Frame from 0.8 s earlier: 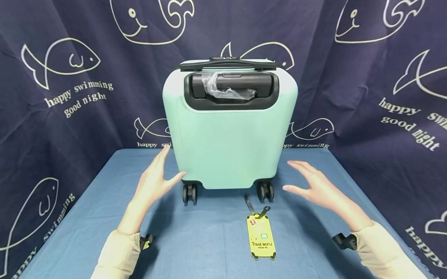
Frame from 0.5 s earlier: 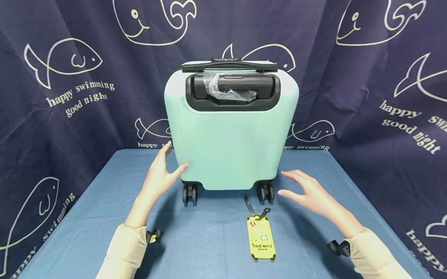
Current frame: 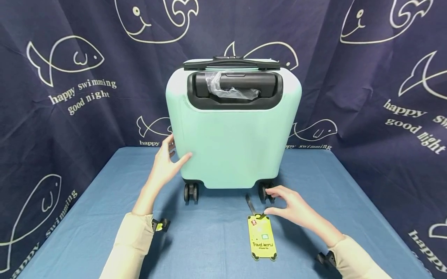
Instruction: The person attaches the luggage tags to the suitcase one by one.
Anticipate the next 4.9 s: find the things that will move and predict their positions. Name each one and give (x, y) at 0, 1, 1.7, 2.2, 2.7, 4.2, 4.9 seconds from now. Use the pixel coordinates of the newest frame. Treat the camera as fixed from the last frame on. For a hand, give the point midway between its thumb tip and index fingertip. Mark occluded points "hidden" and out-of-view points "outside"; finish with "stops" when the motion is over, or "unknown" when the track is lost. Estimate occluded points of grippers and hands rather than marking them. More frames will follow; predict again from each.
yellow luggage tag with black strap: (262, 237) (262, 237) (262, 238) (263, 238) (264, 234) (274, 208) (281, 189)
right hand: (270, 202) (264, 221) (264, 220) (265, 218) (263, 214) (280, 189) (287, 166)

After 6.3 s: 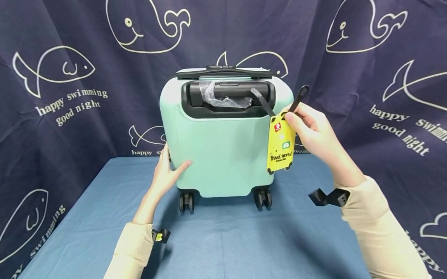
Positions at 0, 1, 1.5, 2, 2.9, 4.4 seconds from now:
yellow luggage tag with black strap: (281, 143) (275, 109) (265, 101) (264, 98) (249, 95) (246, 91)
right hand: (288, 116) (276, 82) (263, 76) (259, 75) (250, 72) (246, 67)

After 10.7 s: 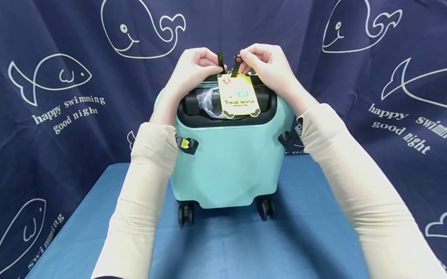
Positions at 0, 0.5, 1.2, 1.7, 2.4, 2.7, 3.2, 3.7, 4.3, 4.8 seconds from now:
right hand: (243, 56) (240, 47) (238, 54) (236, 57) (236, 59) stops

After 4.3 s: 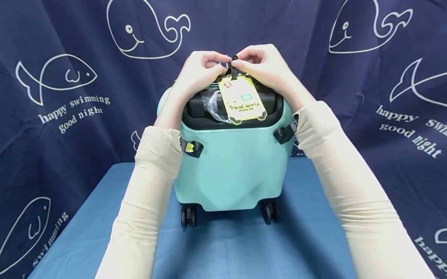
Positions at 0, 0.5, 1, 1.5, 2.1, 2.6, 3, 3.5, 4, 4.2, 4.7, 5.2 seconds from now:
yellow luggage tag with black strap: (242, 99) (242, 98) (238, 96) (235, 96) stops
right hand: (237, 62) (238, 60) (238, 58) (236, 58) (237, 59) (239, 58) (239, 58) (243, 53) (239, 58) (238, 58) stops

